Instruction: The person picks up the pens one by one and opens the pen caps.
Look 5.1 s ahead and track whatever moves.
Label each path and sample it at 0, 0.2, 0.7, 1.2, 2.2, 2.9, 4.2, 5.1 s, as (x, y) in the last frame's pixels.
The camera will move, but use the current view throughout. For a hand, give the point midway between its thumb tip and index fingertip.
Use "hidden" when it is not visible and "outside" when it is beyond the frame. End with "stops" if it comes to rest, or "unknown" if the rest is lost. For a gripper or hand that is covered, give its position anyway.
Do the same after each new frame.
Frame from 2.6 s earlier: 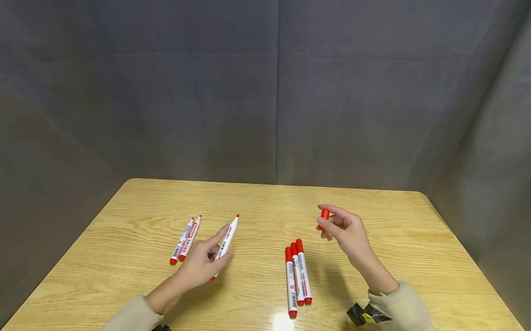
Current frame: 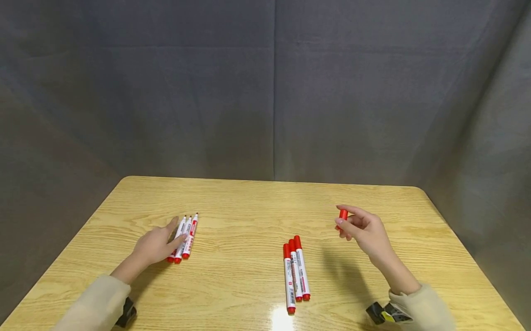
red marker cap: (342, 219) (350, 215) (356, 217) (360, 221) (351, 228) stops
red marker cap: hidden (343, 228) (343, 228) (343, 228) (336, 227) (324, 224) stops
left hand: (189, 223) (190, 219) (203, 215) (207, 215) (212, 217) (235, 225) (282, 260) (286, 265)
right hand: (333, 210) (339, 210) (346, 211) (351, 216) (350, 226) (355, 220) (347, 214) (330, 218)

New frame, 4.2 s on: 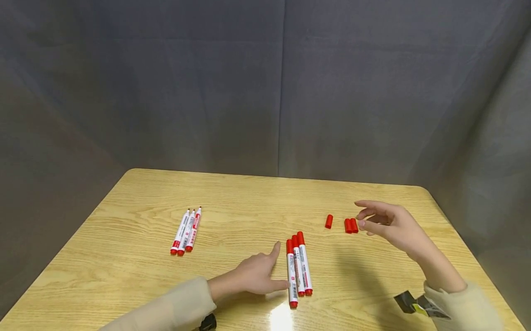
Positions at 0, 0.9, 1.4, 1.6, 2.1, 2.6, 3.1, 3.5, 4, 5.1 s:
white marker with red end: (292, 275) (286, 267) (287, 256) (290, 254) (295, 249) (295, 246) (292, 243) (291, 241) (293, 240) (292, 237)
red marker cap: (290, 246) (289, 244) (291, 229) (293, 226) (303, 219) (306, 216) (306, 215) (306, 213) (308, 211) (312, 208)
left hand: (285, 256) (288, 260) (289, 246) (292, 244) (296, 241) (296, 235) (296, 234) stops
right hand: (351, 212) (334, 215) (323, 216) (318, 216) (298, 214) (300, 211) (299, 208) (301, 206) (303, 204) (304, 214)

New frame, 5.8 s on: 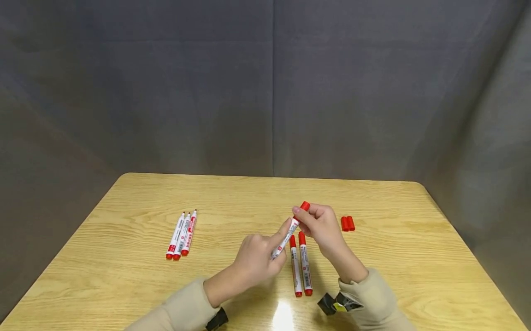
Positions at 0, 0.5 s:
white marker with red end: (285, 239) (263, 250)
red marker cap: (304, 208) (359, 186)
left hand: (287, 231) (270, 242)
right hand: (294, 214) (344, 185)

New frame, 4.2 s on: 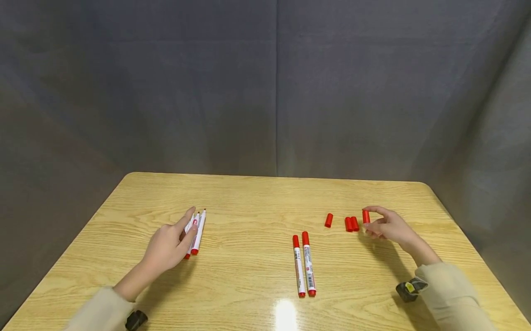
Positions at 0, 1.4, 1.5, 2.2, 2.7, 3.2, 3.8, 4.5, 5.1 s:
white marker with red end: (299, 267) (299, 267) (299, 267) (299, 267) (300, 266) (293, 265) (310, 259) (310, 255) (307, 248)
red marker cap: (295, 241) (295, 241) (295, 241) (295, 241) (296, 241) (296, 242) (317, 231) (322, 227) (326, 217)
left hand: (201, 215) (253, 235) (260, 238) (295, 256) (298, 253) (295, 255) (310, 251) (316, 244) (315, 235)
right hand: (359, 214) (359, 215) (360, 215) (362, 212) (356, 215) (352, 216) (335, 224) (317, 224) (322, 210)

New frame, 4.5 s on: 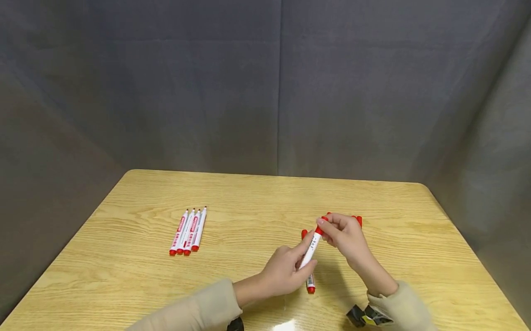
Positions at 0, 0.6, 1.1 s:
white marker with red end: (309, 252) (307, 244) (289, 254)
red marker cap: (322, 225) (326, 214) (372, 188)
left hand: (315, 242) (315, 233) (295, 249)
right hand: (316, 222) (323, 208) (368, 185)

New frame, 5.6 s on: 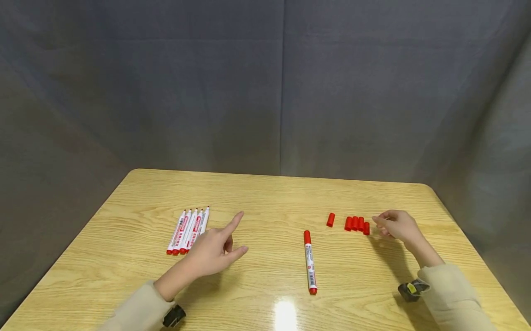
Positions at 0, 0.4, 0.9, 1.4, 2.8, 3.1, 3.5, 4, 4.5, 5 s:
white marker with red end: (310, 263) (310, 263) (310, 263) (308, 262) (318, 243) (304, 264) (268, 246) (221, 225) (187, 218) (173, 223)
red marker cap: (307, 237) (307, 237) (307, 237) (310, 238) (331, 217) (379, 197) (368, 204) (370, 208) (373, 213) (376, 215)
left hand: (247, 226) (276, 236) (311, 251) (309, 251) (321, 233) (305, 250) (273, 236) (228, 218) (196, 214) (182, 216)
right hand: (369, 216) (373, 215) (375, 212) (371, 214) (325, 215) (366, 195) (360, 203) (361, 208) (363, 212) (365, 215)

